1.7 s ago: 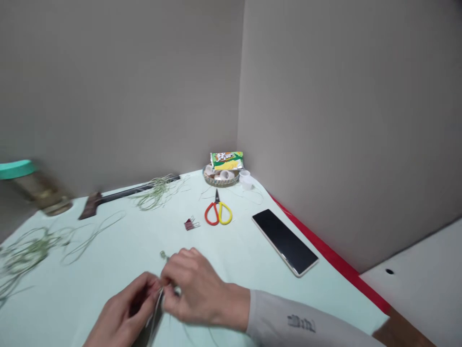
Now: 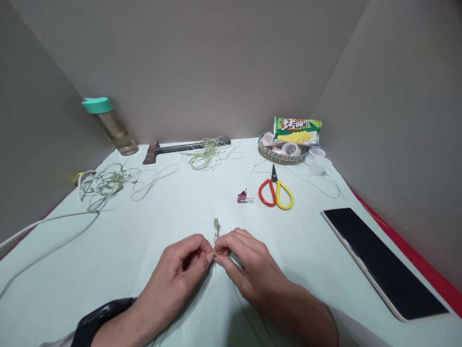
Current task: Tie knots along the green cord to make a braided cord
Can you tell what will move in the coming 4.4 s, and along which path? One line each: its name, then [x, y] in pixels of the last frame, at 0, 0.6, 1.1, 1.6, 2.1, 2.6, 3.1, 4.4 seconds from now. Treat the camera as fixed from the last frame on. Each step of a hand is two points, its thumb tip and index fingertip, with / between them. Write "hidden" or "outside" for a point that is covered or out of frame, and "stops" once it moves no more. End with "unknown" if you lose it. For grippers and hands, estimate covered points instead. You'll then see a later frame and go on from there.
left hand: [214, 249]/[207, 268] [222, 252]/[208, 269] [221, 250]/[214, 259] [211, 260]/[212, 273] [218, 261]/[209, 273] [212, 267]/[208, 276] [200, 250]/[196, 250] [212, 261]/[207, 269]
right hand: [222, 252]/[219, 262] [216, 282]/[214, 274] unknown

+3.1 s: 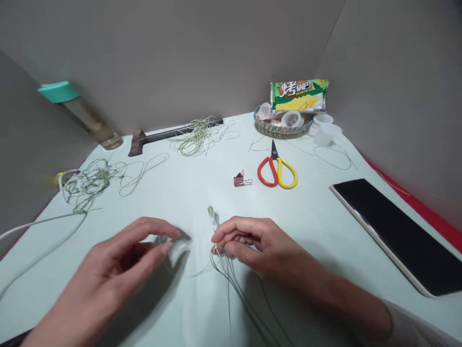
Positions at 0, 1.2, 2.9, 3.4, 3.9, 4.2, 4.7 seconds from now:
left hand: [188, 245]/[187, 244] [208, 251]/[205, 259] unknown
right hand: [225, 247]/[214, 246] [219, 246]/[210, 238] [226, 253]/[219, 237] [227, 242]/[222, 231] [220, 255]/[226, 273] [222, 259]/[222, 271] [227, 259]/[221, 269]

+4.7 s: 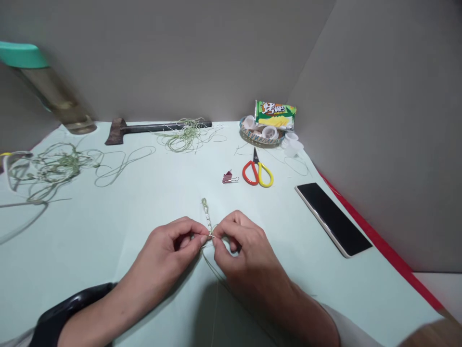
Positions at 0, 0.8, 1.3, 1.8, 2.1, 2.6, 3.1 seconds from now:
left hand: [206, 233]/[208, 243] [211, 230]/[202, 248] [217, 232]/[206, 255] [218, 236]/[203, 261] [217, 235]/[206, 255] [206, 233]/[200, 261] [212, 233]/[201, 262]
right hand: [219, 243]/[216, 250] [212, 233]/[219, 229] [226, 269]/[227, 268] [210, 253]/[200, 256] [209, 251]/[210, 260] [219, 254]/[214, 259] [222, 232]/[219, 251]

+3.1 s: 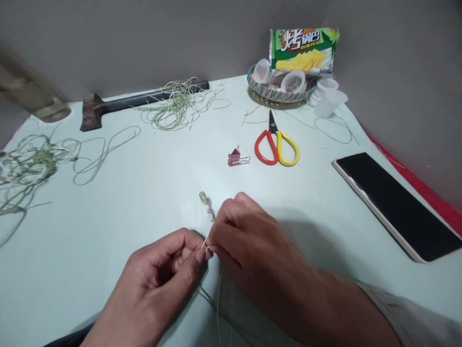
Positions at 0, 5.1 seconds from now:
green and white braided cord: [210, 216] [200, 193]

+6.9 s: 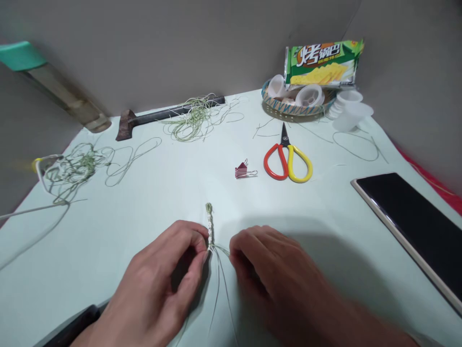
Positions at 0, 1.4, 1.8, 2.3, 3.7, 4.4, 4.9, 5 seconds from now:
left hand: [201, 245]/[205, 262] [214, 239]/[211, 262] [219, 242]/[210, 262] [220, 240]/[207, 267] [218, 247]/[211, 265] [222, 247]/[211, 270] [224, 253]/[203, 273] [223, 260]/[201, 273]
right hand: [244, 250]/[237, 272] [236, 250]/[231, 274] [235, 258]/[223, 270] [240, 266]/[235, 295] [238, 261]/[228, 282] [241, 272]/[225, 294] [224, 281]/[228, 282] [221, 284]/[225, 283]

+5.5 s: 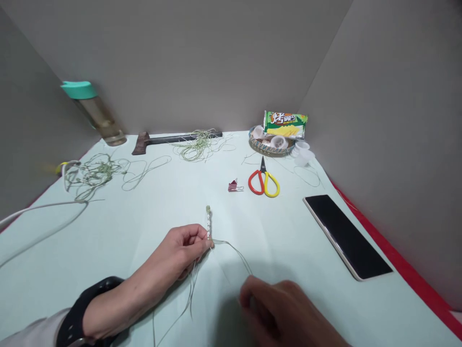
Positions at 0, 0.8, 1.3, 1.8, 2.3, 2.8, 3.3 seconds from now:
left hand: [220, 237]/[205, 249] [218, 242]/[200, 251] [215, 238]/[200, 250] [196, 247]/[204, 234] [203, 248]/[224, 246] [205, 253]/[227, 250] [201, 256]/[221, 260]
right hand: [253, 307]/[249, 317] [222, 238]/[222, 244] [228, 241]/[221, 250] [229, 247]/[219, 246] [231, 250]/[219, 240] [230, 254]/[217, 239] [232, 257]/[217, 241]

